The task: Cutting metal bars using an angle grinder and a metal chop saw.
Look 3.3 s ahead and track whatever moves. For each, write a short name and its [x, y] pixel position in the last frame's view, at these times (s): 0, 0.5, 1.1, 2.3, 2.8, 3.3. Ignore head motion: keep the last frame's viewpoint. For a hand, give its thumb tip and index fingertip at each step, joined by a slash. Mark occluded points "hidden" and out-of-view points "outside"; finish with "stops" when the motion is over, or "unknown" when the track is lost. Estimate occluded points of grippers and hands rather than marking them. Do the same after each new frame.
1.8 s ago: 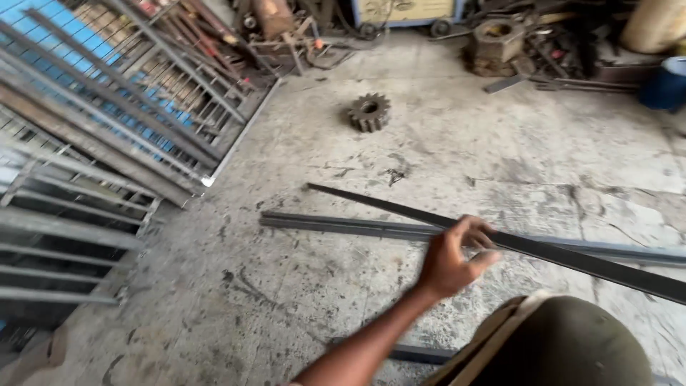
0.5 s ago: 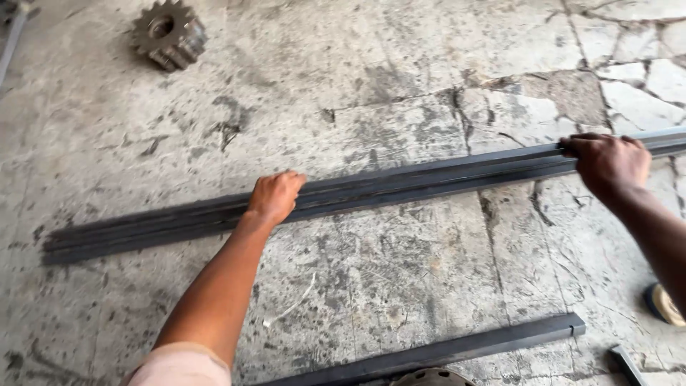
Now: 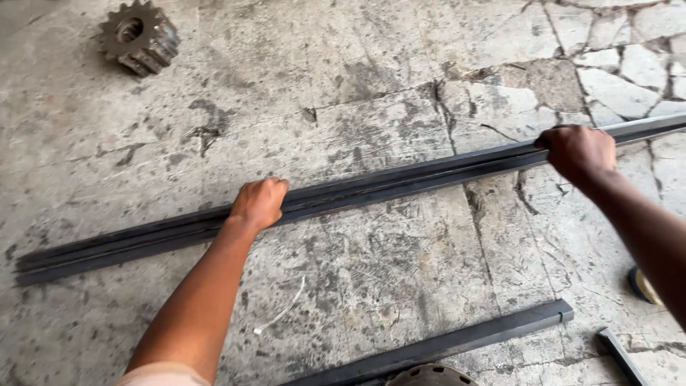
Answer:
long dark steel bar: [381, 187] [396, 190] [386, 189] [411, 189] [424, 185] [422, 185]
pair of dark steel angle bars: [381, 178] [381, 178] [388, 178] [431, 175] [453, 166] [451, 162]
left hand: [268, 204]/[276, 198] [279, 212]/[289, 194] [265, 207]/[282, 204] [277, 224]/[286, 203] [263, 215]/[282, 198] [274, 222]/[281, 207]
right hand: [548, 140]/[541, 147] [532, 153]/[530, 148] [521, 156]/[522, 155] [545, 153]/[527, 153] [546, 142]/[537, 158] [548, 147]/[537, 161]

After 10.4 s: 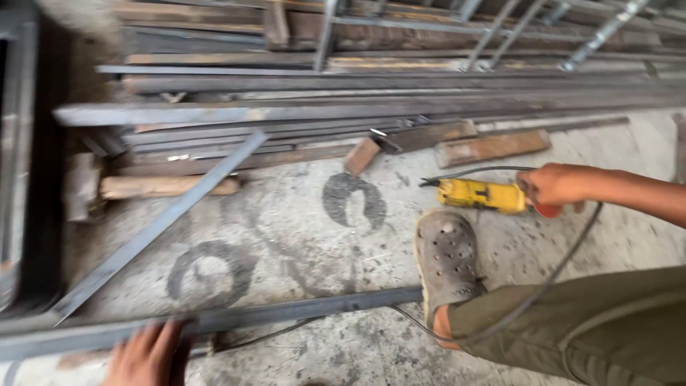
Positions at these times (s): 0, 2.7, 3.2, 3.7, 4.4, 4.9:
long grey steel bar: [139, 330] outside [73, 195] [247, 243] [243, 235] [52, 192]
left hand: [195, 332]/[194, 307] [228, 246]/[203, 244] [198, 210]/[187, 220] [159, 241]/[160, 223] [201, 229]/[203, 223] [221, 211]/[221, 205]

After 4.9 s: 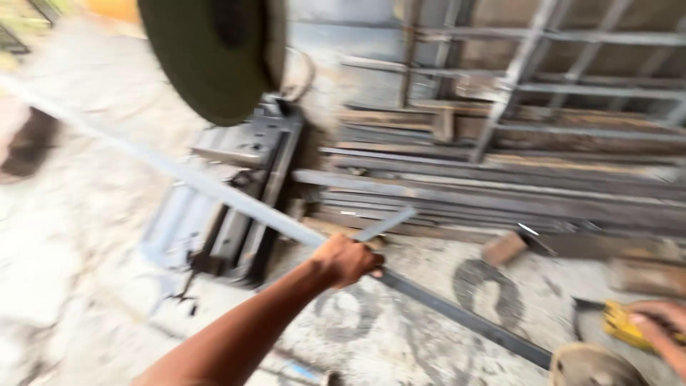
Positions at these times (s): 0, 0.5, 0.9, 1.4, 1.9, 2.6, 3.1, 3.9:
long grey steel bar: [284, 225] [292, 217] [307, 206] [313, 201] [306, 200] [317, 203] [310, 206] [311, 215]
chop saw vise crank handle: [185, 297] [185, 297] [185, 297] [185, 297] [185, 297] [183, 303] [181, 299] [169, 332]
left hand: [372, 267]/[372, 262] [382, 259]/[383, 245] [376, 221]/[377, 214] [380, 208]/[392, 202] [373, 207]/[392, 196] [158, 298]/[185, 304] [187, 307]/[177, 289] [150, 336]/[156, 346]
right hand: [635, 320]/[629, 309] [504, 316]/[505, 296] [509, 274]/[515, 257] [491, 259]/[495, 241] [485, 264]/[490, 256] [490, 242]/[502, 234] [504, 253]/[487, 248] [506, 270]/[489, 250]

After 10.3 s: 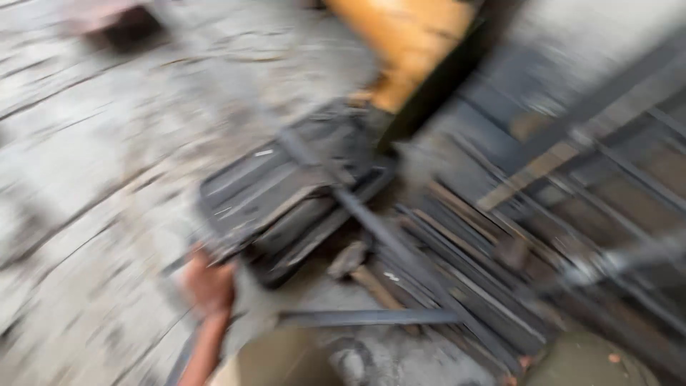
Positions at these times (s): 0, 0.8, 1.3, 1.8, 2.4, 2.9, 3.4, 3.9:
long grey steel bar: [381, 231] [446, 349] outside outside outside stops
right hand: [508, 362]/[507, 340] outside outside outside outside outside outside outside

